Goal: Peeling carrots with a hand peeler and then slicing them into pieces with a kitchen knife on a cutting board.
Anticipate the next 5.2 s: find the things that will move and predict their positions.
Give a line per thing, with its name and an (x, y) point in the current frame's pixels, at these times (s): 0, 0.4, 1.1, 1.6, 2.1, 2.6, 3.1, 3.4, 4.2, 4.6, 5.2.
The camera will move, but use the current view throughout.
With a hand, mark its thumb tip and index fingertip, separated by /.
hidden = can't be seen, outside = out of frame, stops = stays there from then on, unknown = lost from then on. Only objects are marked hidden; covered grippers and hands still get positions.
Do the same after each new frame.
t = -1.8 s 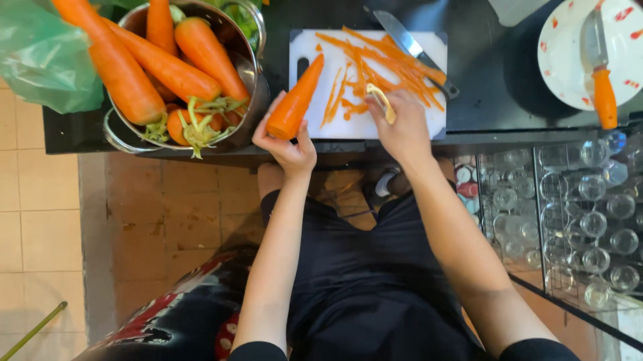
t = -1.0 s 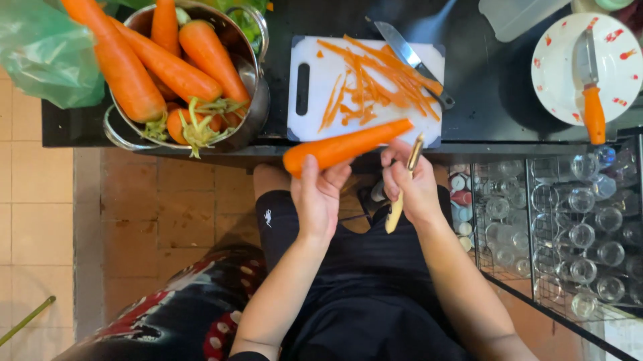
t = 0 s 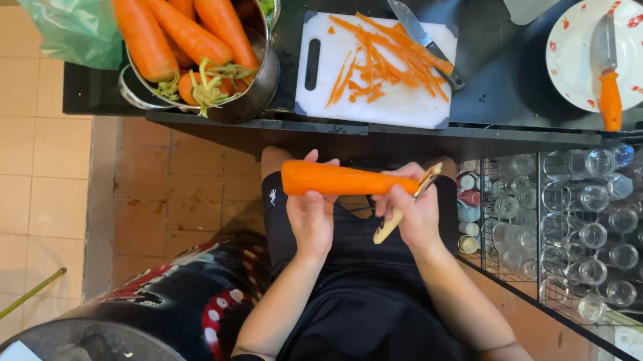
peeled carrot: (345, 180) (325, 184) (331, 186) (333, 175) (304, 158) (288, 127) (308, 79) (314, 69) stops
cream hand peeler: (405, 205) (405, 205) (378, 204) (421, 105) (413, 78) (447, 91) (486, 45) (522, 1) stops
black-handled kitchen knife: (427, 42) (427, 42) (427, 42) (427, 42) (427, 42) (427, 42) (427, 42) (427, 42) (419, 30) (427, 17) (469, 3)
bunch of carrot peels: (385, 59) (385, 59) (385, 59) (385, 59) (385, 59) (385, 59) (385, 59) (385, 59) (385, 59) (385, 59) (386, 41)
left hand: (311, 194)/(314, 156) (289, 180)/(306, 149) (327, 183)/(315, 160) (318, 171)/(323, 149) (327, 174)/(282, 140) (308, 136)/(276, 100) (315, 93)/(303, 50) (330, 71)/(306, 32) (359, 65)/(357, 34) (368, 74)/(369, 48) (377, 66)/(364, 31)
right hand: (397, 186)/(390, 178) (381, 195)/(371, 177) (353, 192)/(348, 186) (404, 94)/(400, 93) (382, 79)/(402, 79) (435, 91)/(447, 76) (475, 75)/(482, 53) (401, 62)/(415, 26) (426, 38)/(435, 1) (435, 27)/(438, 7) outside

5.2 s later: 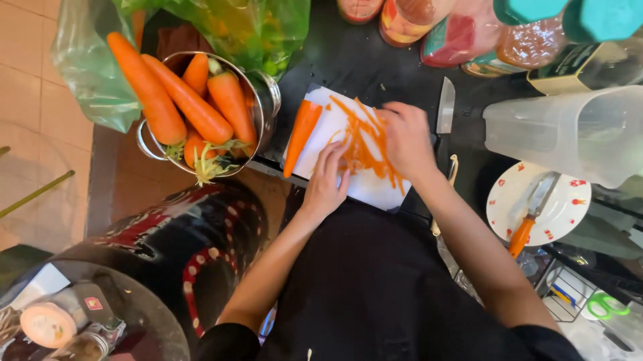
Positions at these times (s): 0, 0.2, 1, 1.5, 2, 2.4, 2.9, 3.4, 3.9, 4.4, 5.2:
bunch of carrot peels: (367, 142) (362, 155) (360, 137) (350, 149) (376, 158) (365, 158) (361, 165) (360, 163) (355, 163) (363, 169) (348, 162)
left hand: (347, 172)/(344, 147) (335, 173)/(334, 154) (344, 156)/(336, 138) (341, 171)/(344, 155) (330, 161)/(329, 145) (342, 175)/(347, 154) (355, 200)/(354, 191) (360, 199)/(355, 184) (358, 195)/(353, 183) (351, 196)/(341, 187) (331, 179)/(329, 170)
right hand: (389, 129)/(380, 112) (345, 122)/(328, 104) (351, 167)/(381, 125) (356, 168)/(351, 136) (383, 154)/(383, 132) (373, 171)/(371, 145) (368, 149)/(369, 121) (369, 180)/(372, 150) (367, 191)/(366, 168) (395, 186)/(401, 167) (354, 187)/(356, 156)

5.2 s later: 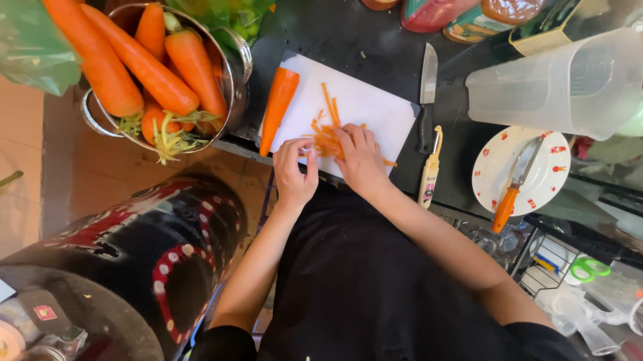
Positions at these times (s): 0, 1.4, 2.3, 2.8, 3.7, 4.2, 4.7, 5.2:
bunch of carrot peels: (330, 136) (302, 62) outside outside hidden hidden hidden hidden
bright green plastic bag: (216, 16) outside outside outside outside stops
small carrot scraps: hidden (347, 157) (347, 157) (347, 157) (347, 157) (349, 158) (352, 162) (361, 161)
left hand: (313, 152)/(310, 143) outside outside outside (346, 162)/(342, 149) (351, 160)/(348, 156) (354, 157)/(355, 148) (355, 163)/(348, 157)
right hand: (338, 163)/(338, 129) (292, 65)/(291, 46) outside outside (386, 160)/(389, 151) (375, 159)/(376, 156) (384, 140)/(377, 127) (369, 167)/(371, 156)

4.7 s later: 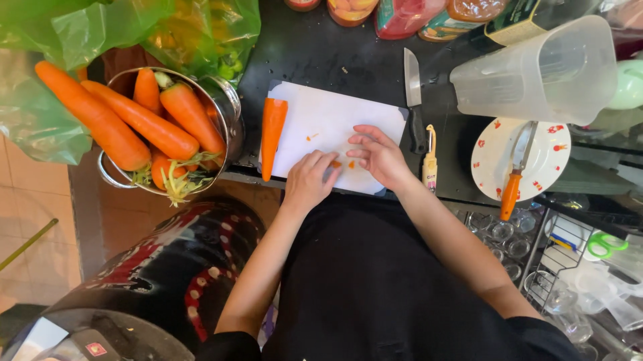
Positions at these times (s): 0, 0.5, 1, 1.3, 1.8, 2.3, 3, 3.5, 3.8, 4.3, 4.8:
small carrot scraps: (344, 164) (352, 162) (340, 152) (333, 145) (321, 134) (337, 145) (358, 160) (374, 157) (379, 156) (389, 159) (389, 160)
left hand: (335, 164)/(334, 155) (339, 169)/(331, 164) (320, 151)/(313, 147) (317, 142)/(312, 137) (315, 144)/(314, 134) (343, 165)/(345, 158) (347, 169)/(342, 156) (306, 150)/(302, 148) (312, 144)/(307, 143) (342, 148)/(340, 147) (362, 153)/(360, 151)
right hand: (366, 141)/(357, 128) (353, 171)/(353, 160) (353, 153)/(356, 147) (357, 145)/(357, 136) (339, 141)/(333, 139) (350, 143)/(335, 132) (361, 142)/(345, 137) (380, 137)/(374, 146) (386, 138)/(381, 145) (397, 139)/(392, 146) (398, 143)/(394, 149)

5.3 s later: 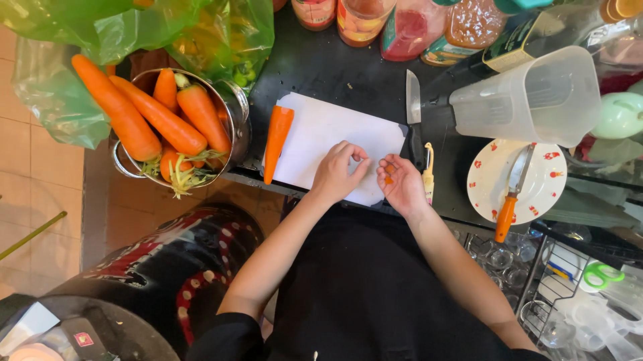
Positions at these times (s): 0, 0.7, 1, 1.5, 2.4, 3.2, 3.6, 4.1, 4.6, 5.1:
small carrot scraps: (388, 176) (365, 179) (356, 169) (221, 68) hidden hidden hidden hidden hidden hidden
left hand: (366, 163)/(361, 160) (360, 172)/(358, 168) (346, 170)/(345, 167) (240, 145)/(221, 123) (228, 133)/(219, 110) (245, 150)/(241, 130) (257, 155)/(258, 136) (276, 155)/(271, 139) (288, 141)/(260, 113) (276, 138)/(282, 122)
right hand: (396, 156)/(390, 161) (375, 151)/(356, 155) (366, 147)/(348, 153) (217, 31)/(199, 37) (252, 46)/(252, 55) (249, 77)/(254, 71) outside (272, 101)/(266, 97) (395, 147)/(402, 131) (403, 137)/(419, 113)

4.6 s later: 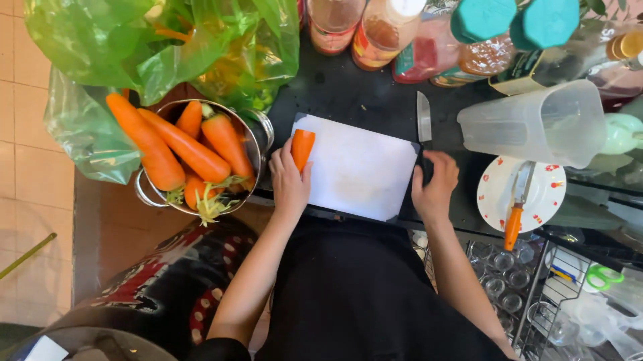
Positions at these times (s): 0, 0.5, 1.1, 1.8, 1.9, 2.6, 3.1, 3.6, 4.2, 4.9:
peeled carrot: (300, 155) (301, 161) (320, 158) (343, 166) (347, 175) (332, 168) (330, 158) (335, 157) (335, 154) (333, 150)
black-handled kitchen knife: (425, 137) (422, 134) (452, 188) (409, 181) (388, 182) (352, 137) (353, 155) (343, 146) (341, 144) (336, 140)
left hand: (314, 165)/(288, 139) (306, 164)/(309, 147) (330, 149)/(333, 139) (341, 153)/(360, 163) (340, 158)/(359, 169) (332, 190)/(326, 171) (333, 192)/(324, 170) (336, 194)/(326, 169) (334, 187)/(327, 166) (331, 183)/(326, 163)
right hand: (416, 170)/(424, 156) (421, 158)/(437, 137) (448, 198)/(463, 195) (376, 202)/(402, 187) (359, 204)/(385, 187) (325, 194)/(340, 184) (330, 223)/(341, 211) (327, 219)/(339, 218) (326, 218)/(339, 217) (324, 215)/(339, 214)

